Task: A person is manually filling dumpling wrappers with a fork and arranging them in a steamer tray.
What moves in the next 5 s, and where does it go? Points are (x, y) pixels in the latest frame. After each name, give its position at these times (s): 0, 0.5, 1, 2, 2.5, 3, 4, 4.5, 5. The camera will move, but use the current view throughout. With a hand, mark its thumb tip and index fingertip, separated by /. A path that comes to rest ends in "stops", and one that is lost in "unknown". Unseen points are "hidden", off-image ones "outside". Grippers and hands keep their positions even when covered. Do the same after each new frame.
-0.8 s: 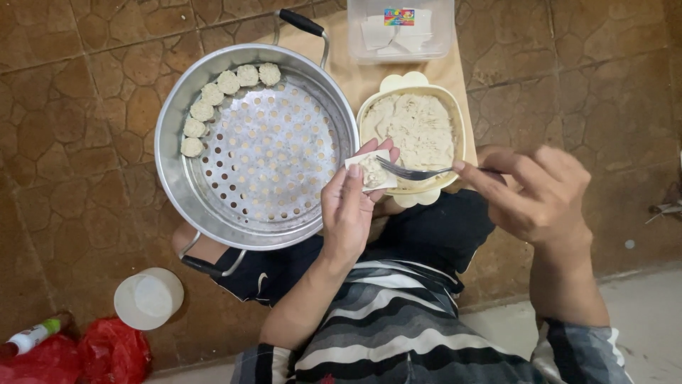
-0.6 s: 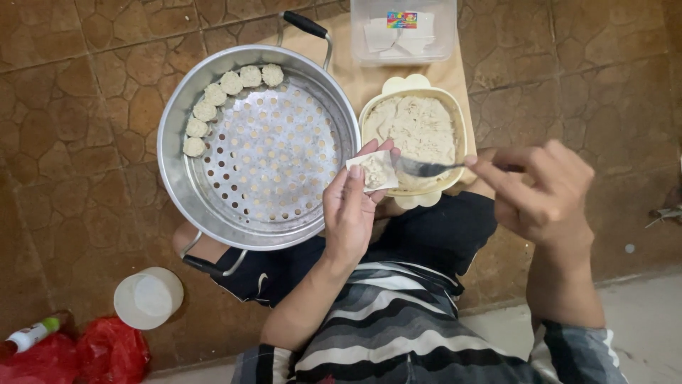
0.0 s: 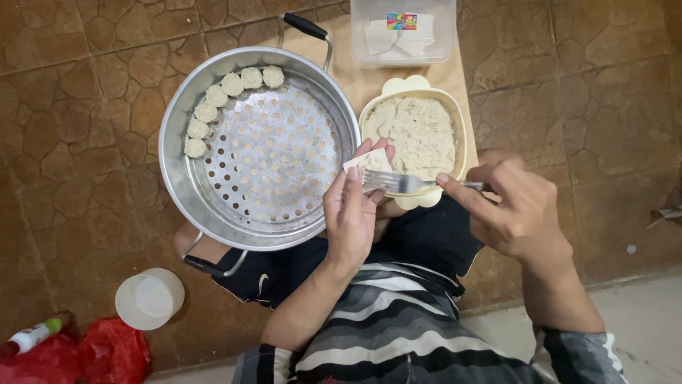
metal fork: (421, 183) (427, 181) (429, 181) (424, 178) (420, 185) (421, 184) (448, 164) (428, 171) (438, 169)
left hand: (358, 173)/(371, 142) (354, 171)/(369, 141) (351, 171)/(366, 143) (358, 169)/(372, 138) (361, 177)/(374, 141) (355, 174)/(369, 140) (361, 171)/(383, 146) stops
right hand: (472, 189)/(441, 174) (475, 183)/(445, 170) (483, 184)/(449, 172) (477, 181)/(447, 167) (469, 186)/(439, 176) (473, 182)/(446, 175) (503, 169)/(477, 157) (493, 165)/(450, 155) (492, 171)/(461, 157)

